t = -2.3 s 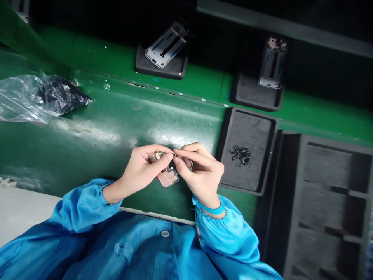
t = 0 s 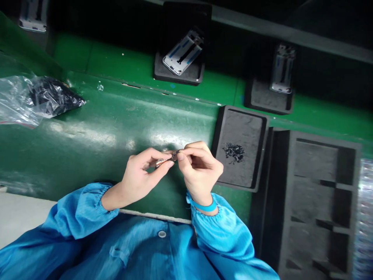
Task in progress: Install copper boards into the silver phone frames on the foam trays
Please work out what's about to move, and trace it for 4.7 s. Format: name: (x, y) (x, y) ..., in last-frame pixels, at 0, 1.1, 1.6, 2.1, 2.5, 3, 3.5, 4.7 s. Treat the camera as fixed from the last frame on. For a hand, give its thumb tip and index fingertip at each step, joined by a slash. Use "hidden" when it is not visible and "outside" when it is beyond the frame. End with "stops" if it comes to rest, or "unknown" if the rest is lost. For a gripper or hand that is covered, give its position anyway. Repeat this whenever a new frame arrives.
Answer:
copper circuit board: (168, 159) (172, 157) (173, 152) (259, 156) (274, 150) (273, 146) (240, 145) (195, 135)
silver phone frame: (184, 53) (184, 53) (184, 53) (184, 53) (184, 53) (175, 156) (175, 162) (161, 147)
small black foam tray: (180, 64) (180, 64) (180, 64) (180, 64) (205, 64) (156, 141) (157, 149) (157, 149)
left hand: (172, 164)/(171, 161) (169, 164)/(174, 165) (175, 150)/(165, 144) (208, 81)/(192, 84) (178, 62)/(177, 63) (131, 165)/(130, 153) (175, 159)/(182, 130) (160, 161)/(165, 161)
right hand: (177, 152)/(178, 153) (177, 155)/(178, 154) (170, 170)/(174, 147) (252, 162)/(234, 145) (281, 152)/(249, 138) (292, 153)/(245, 138) (257, 147)/(223, 137) (189, 144)/(193, 134)

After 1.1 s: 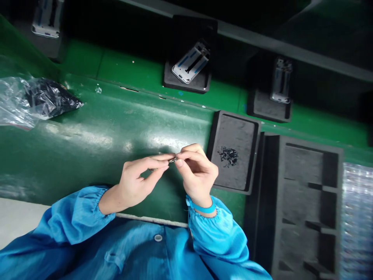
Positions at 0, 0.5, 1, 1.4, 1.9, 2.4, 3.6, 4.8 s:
copper circuit board: (169, 161) (170, 155) (252, 160) (265, 154) (264, 151) (233, 149) (191, 139) (157, 135)
silver phone frame: (191, 63) (191, 63) (191, 63) (191, 63) (153, 146) (157, 155) (153, 156) (153, 157)
small black foam tray: (188, 72) (188, 72) (188, 72) (189, 73) (152, 143) (155, 151) stops
left hand: (166, 167)/(170, 168) (172, 154)/(162, 147) (203, 87)/(189, 90) (176, 68)/(175, 68) (128, 168)/(127, 155) (172, 162)/(179, 134) (158, 164)/(162, 165) (150, 169)/(156, 172)
right hand: (174, 158)/(174, 157) (166, 173)/(171, 150) (245, 166)/(228, 149) (271, 157)/(242, 143) (281, 158)/(239, 142) (249, 152)/(218, 141) (185, 148)/(189, 138) (157, 142)/(159, 136)

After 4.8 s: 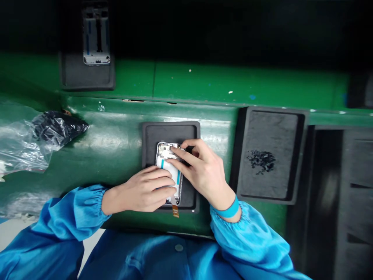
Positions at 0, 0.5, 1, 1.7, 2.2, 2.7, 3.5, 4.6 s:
copper circuit board: (171, 151) (171, 151) (171, 150) (171, 149) (181, 145) (183, 140) (195, 146) hidden
silver phone frame: (169, 173) (169, 173) (170, 173) (170, 173) (176, 171) (184, 168) (194, 177) (268, 22)
small black foam tray: (171, 166) (171, 166) (171, 166) (171, 166) (172, 165) (180, 162) (191, 173) (246, 57)
left hand: (168, 190)/(175, 192) (167, 191)/(176, 193) (168, 182)/(168, 154) (151, 166)/(144, 142) (149, 158)/(144, 143) (162, 142)/(151, 137) (162, 170)/(150, 158) (219, 33)/(206, 27)
right hand: (171, 159)/(172, 150) (169, 157)/(180, 151) (176, 158)/(184, 157) (184, 154)/(193, 159) (306, 154)/(297, 148) (280, 158)/(269, 152) (259, 175)/(256, 179) (296, 175)/(274, 162)

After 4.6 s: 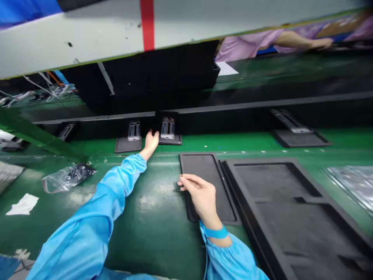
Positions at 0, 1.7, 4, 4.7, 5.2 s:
silver phone frame: (168, 128) (192, 136) stops
small black foam tray: (169, 136) (192, 142) stops
large foam tray of copper boards: hidden hidden outside outside (228, 217)
right hand: (180, 177)/(181, 177) (210, 189)/(204, 184) unknown

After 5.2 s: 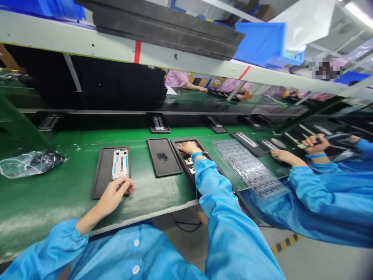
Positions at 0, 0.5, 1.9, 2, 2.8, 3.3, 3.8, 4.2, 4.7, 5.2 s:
copper circuit board: (183, 148) (158, 142) (116, 163) (116, 163) (115, 165) (116, 165) (116, 165) (115, 164) (114, 163) (121, 160)
left hand: (132, 181)/(134, 188) (120, 160)/(125, 165) (117, 159)/(118, 156) (117, 159)/(120, 160) (117, 163)/(120, 162) (118, 166)/(120, 163) (118, 166)/(120, 163) (119, 165)/(120, 161) (114, 156)/(114, 161) (119, 153)/(117, 157)
right hand: (178, 143)/(181, 141) (160, 140)/(165, 137) (122, 160)/(121, 158) (122, 160)/(120, 159) (122, 161)/(119, 158) (122, 162)/(120, 159) (122, 164)/(120, 160) (122, 164)/(119, 159) (116, 169)/(115, 158) (116, 166)/(118, 162)

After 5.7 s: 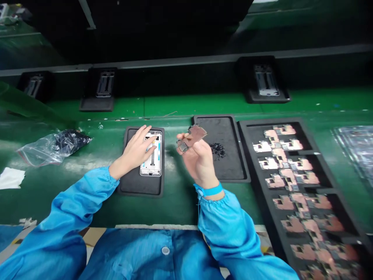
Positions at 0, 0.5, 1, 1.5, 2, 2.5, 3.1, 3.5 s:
silver phone frame: (152, 153) (151, 161) stops
copper circuit board: (191, 139) (174, 137) (150, 145) stops
left hand: (155, 146)/(157, 137) (153, 162)/(157, 161) (152, 176)/(160, 178) (151, 175)/(161, 177) (151, 175)/(160, 175) stops
right hand: (191, 141)/(184, 136) (173, 139)/(170, 137) (150, 152)/(150, 146) (150, 151)/(150, 146) (150, 151)/(160, 149) (153, 152)/(161, 147) stops

